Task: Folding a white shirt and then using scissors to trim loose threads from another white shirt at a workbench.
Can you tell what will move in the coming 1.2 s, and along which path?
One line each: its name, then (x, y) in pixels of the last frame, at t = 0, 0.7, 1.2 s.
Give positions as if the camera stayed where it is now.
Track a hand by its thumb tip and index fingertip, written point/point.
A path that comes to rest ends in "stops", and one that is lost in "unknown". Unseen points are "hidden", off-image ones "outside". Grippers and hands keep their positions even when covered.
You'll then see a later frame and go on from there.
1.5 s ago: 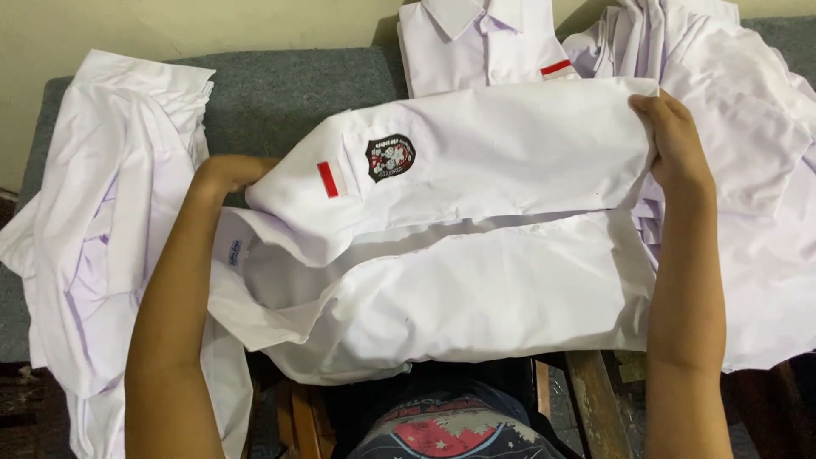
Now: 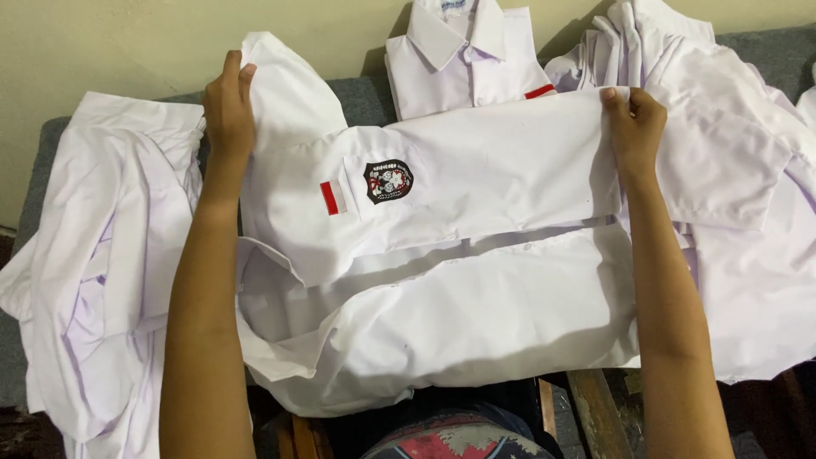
left hand: (249, 62)/(246, 70) (294, 244)/(300, 236) (287, 368)/(286, 346)
right hand: (608, 88)/(635, 121) (427, 255)/(424, 234) (365, 290)/(368, 283)

